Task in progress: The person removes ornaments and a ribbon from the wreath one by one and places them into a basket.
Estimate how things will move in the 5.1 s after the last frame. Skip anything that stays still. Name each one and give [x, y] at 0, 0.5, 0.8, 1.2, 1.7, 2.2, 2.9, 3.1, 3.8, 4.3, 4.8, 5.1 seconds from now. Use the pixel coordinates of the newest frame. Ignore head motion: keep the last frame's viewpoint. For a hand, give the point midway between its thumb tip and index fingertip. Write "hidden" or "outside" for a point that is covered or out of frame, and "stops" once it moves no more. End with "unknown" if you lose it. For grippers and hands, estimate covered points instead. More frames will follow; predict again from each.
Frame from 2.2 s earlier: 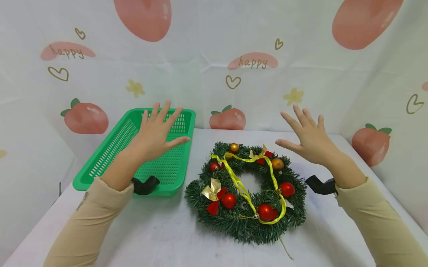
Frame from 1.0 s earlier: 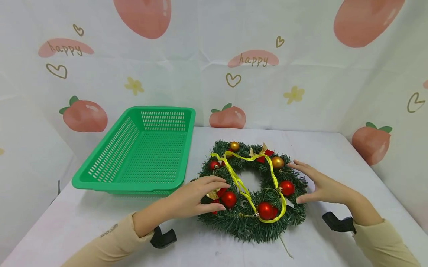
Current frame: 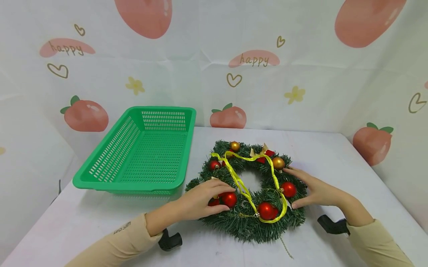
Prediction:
red ball ornament: [229, 200] [229, 199] [228, 198] [226, 194] [222, 186] [213, 170] [192, 132] [184, 126] [166, 120] [157, 123] [151, 126] [149, 128]
left hand: [231, 201] [230, 202] [229, 200] [227, 196] [221, 188] [213, 172] [190, 135] [182, 127] [163, 120] [154, 122] [149, 125] [146, 126]

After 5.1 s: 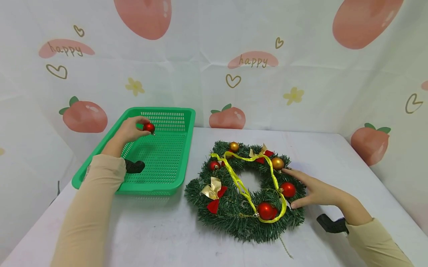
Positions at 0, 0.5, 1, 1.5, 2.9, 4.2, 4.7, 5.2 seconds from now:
red ball ornament: [149, 128] [166, 133] stops
red ball ornament: [265, 211] [265, 211] [265, 211] [265, 211] [266, 212] [255, 197] [241, 186] [218, 164]
left hand: [146, 127] [145, 126] [162, 125] [204, 156] [269, 217] [255, 200] [241, 188] [218, 166]

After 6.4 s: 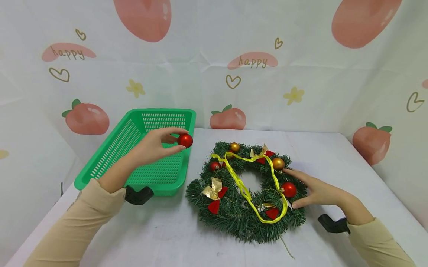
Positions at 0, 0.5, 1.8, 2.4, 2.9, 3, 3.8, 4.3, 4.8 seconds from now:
red ball ornament: [185, 141] [179, 135] [169, 128] [166, 129] [162, 129] [161, 129] [155, 151] stops
left hand: [182, 142] [175, 134] [163, 128] [160, 128] [158, 129] [157, 130] [153, 131] [163, 126] [193, 133]

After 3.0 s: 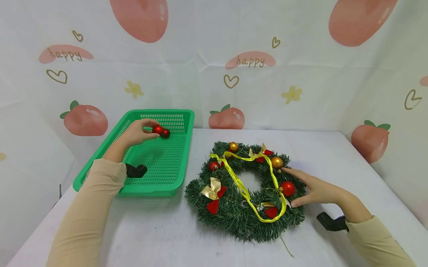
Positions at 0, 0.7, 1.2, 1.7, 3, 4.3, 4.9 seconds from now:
red ball ornament: [157, 130] [151, 152] stops
red ball ornament: [213, 167] [213, 167] [213, 167] [213, 167] [216, 161] [213, 158] [215, 155]
left hand: [155, 130] [152, 132] [161, 126] [191, 133] [223, 166] [217, 162] [217, 156]

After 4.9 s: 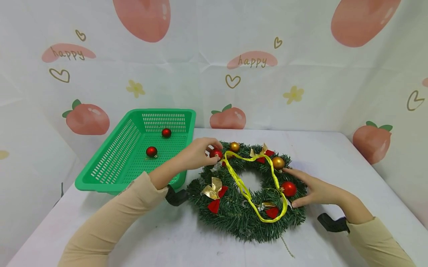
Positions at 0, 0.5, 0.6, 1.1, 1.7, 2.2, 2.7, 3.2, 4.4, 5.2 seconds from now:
red ball ornament: [216, 154] [223, 152] [224, 151] [224, 146] [218, 140] [208, 137] [199, 135] [190, 131] [176, 128] [168, 127]
left hand: [219, 156] [224, 154] [225, 153] [224, 146] [217, 139] [208, 136] [199, 133] [188, 129] [173, 124] [165, 123]

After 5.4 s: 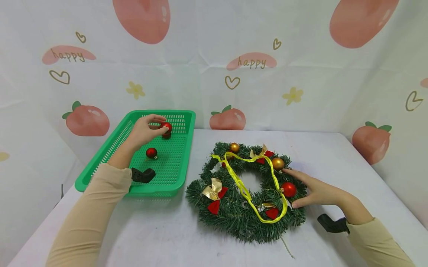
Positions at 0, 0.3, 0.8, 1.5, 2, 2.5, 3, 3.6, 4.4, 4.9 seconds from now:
red ball ornament: [167, 128] [165, 129] [165, 130] [167, 142] stops
left hand: [163, 125] [162, 125] [162, 126] [161, 129] [170, 127] [194, 132] [218, 137] [228, 138] [236, 143] [237, 147]

